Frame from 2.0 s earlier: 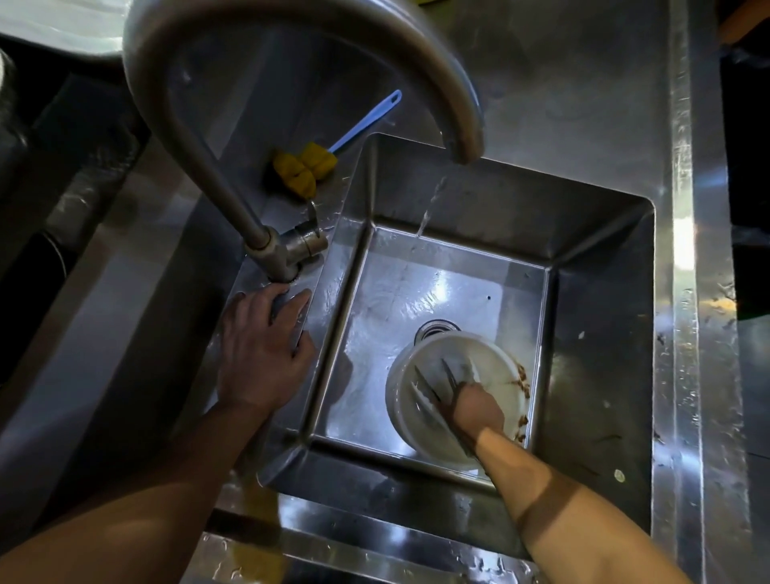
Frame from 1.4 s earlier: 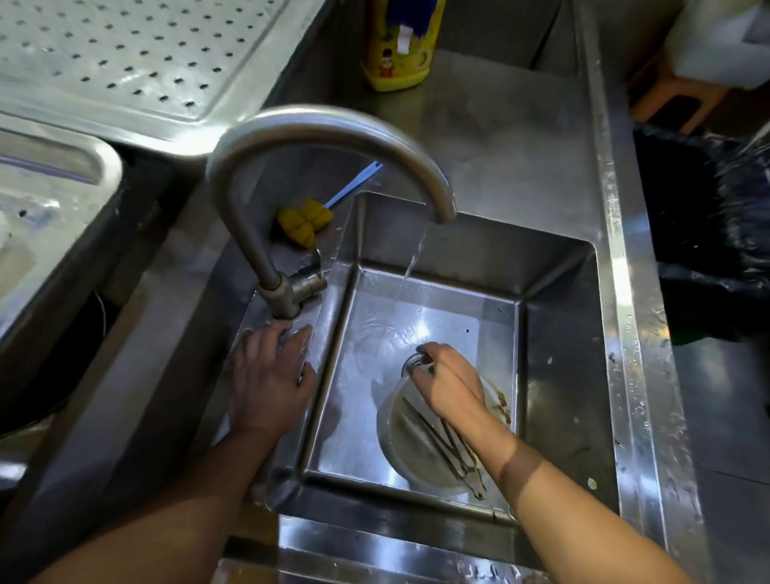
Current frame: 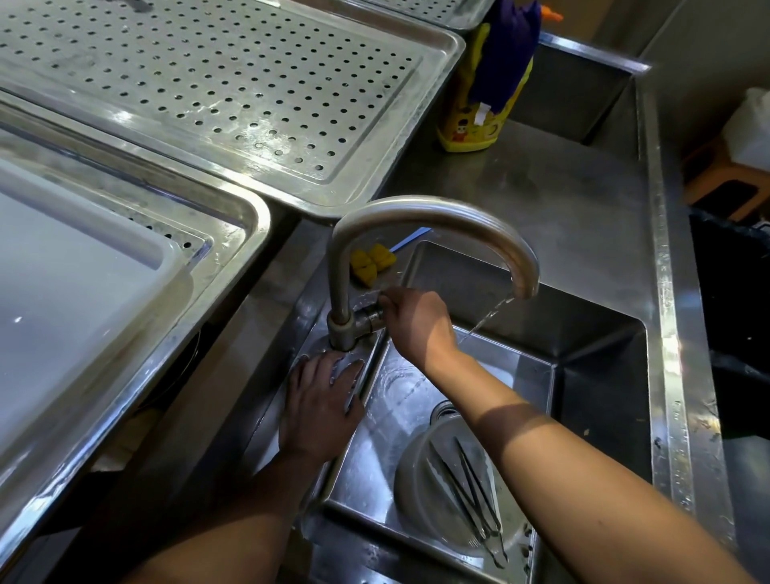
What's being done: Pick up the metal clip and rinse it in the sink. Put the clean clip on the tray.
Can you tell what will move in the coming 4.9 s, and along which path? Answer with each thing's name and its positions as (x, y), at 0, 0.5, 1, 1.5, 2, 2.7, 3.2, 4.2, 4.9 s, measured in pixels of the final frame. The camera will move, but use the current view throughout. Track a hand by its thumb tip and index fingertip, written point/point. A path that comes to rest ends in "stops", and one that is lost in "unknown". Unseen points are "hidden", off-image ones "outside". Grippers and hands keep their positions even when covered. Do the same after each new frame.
white plastic tongs: (469, 500) (469, 500) (469, 500) (469, 500) (469, 500) (473, 496) (500, 504) (471, 452) (430, 445)
metal tongs: (464, 499) (464, 499) (464, 499) (464, 499) (464, 499) (464, 486) (477, 499) hidden (459, 474)
metal tongs: (479, 489) (479, 489) (479, 489) (479, 489) (479, 489) (479, 489) (479, 489) hidden (478, 466)
left hand: (351, 400)/(357, 367) (351, 403)/(355, 369) (351, 401)/(354, 369) (385, 451)/(392, 420) (442, 513)/(440, 500) (477, 509)/(476, 515) (473, 503)/(479, 512) (501, 460)/(509, 469) (452, 456)/(453, 462)
right hand: (391, 295)/(388, 304) (383, 300)/(384, 311) (400, 322)/(402, 321) (505, 458)/(503, 465) (516, 517)/(515, 523) (490, 551)/(498, 534) (523, 542)/(527, 542) (499, 507)/(497, 505) (483, 496)/(493, 476)

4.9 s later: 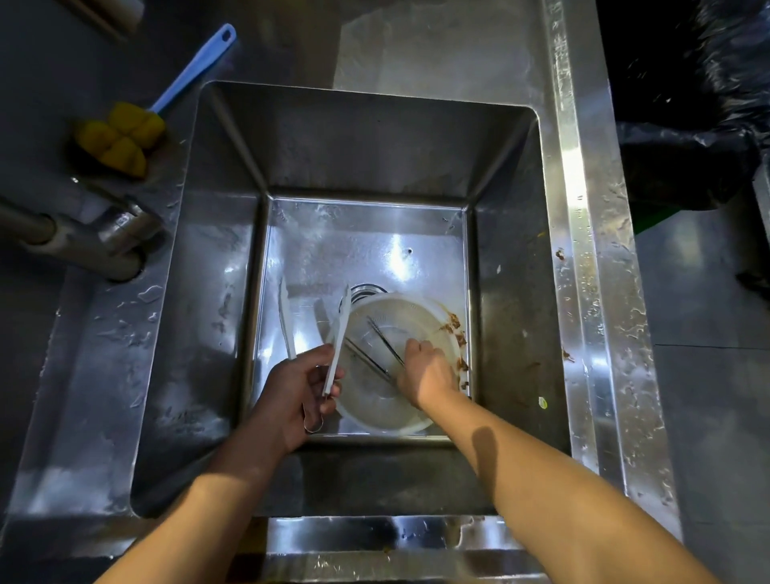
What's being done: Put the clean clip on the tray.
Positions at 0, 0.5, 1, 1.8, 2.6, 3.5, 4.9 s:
white plastic tongs: (314, 349) (320, 341) (326, 325) (241, 328) hidden hidden outside
metal tongs: (373, 361) (384, 353) (399, 309) (432, 281) hidden hidden hidden
metal tongs: (390, 347) (396, 336) (421, 300) (475, 262) hidden hidden hidden
left hand: (335, 353)/(341, 358) (345, 375)/(310, 333) (343, 373)/(279, 269) (269, 563)/outside unknown
right hand: (403, 374)/(412, 349) (394, 374)/(408, 356) (418, 353)/(435, 332) (424, 363)/(458, 337) unknown

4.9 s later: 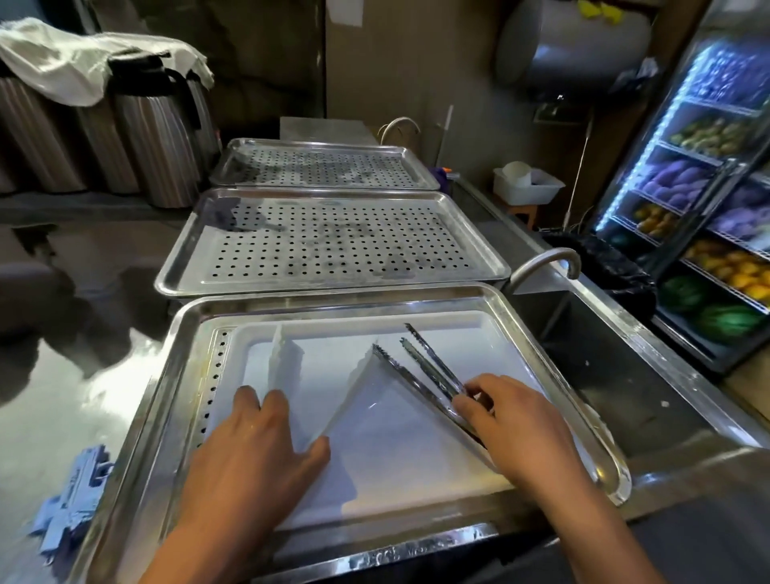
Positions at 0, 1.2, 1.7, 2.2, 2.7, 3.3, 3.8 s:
white plastic tongs: (308, 395) (301, 392) (290, 387) (292, 390) (291, 394) (296, 394) (298, 393)
metal tongs: (428, 393) (456, 387) (383, 391) (386, 389) (399, 408) stops
metal tongs: (445, 373) (481, 357) (465, 386) (465, 386) (464, 382) (458, 397) (460, 395)
left hand: (328, 429)/(287, 413) (326, 453)/(293, 410) (323, 462)/(319, 415) (308, 473)/(313, 422) (304, 464)/(312, 424) (316, 468)/(323, 437) (321, 472)/(328, 440)
right hand: (456, 391)/(460, 394) (474, 376)/(493, 393) (386, 427)/(406, 375) (384, 421)/(408, 418) (446, 388)/(474, 362) (443, 406)/(471, 400) (441, 405)/(466, 390)

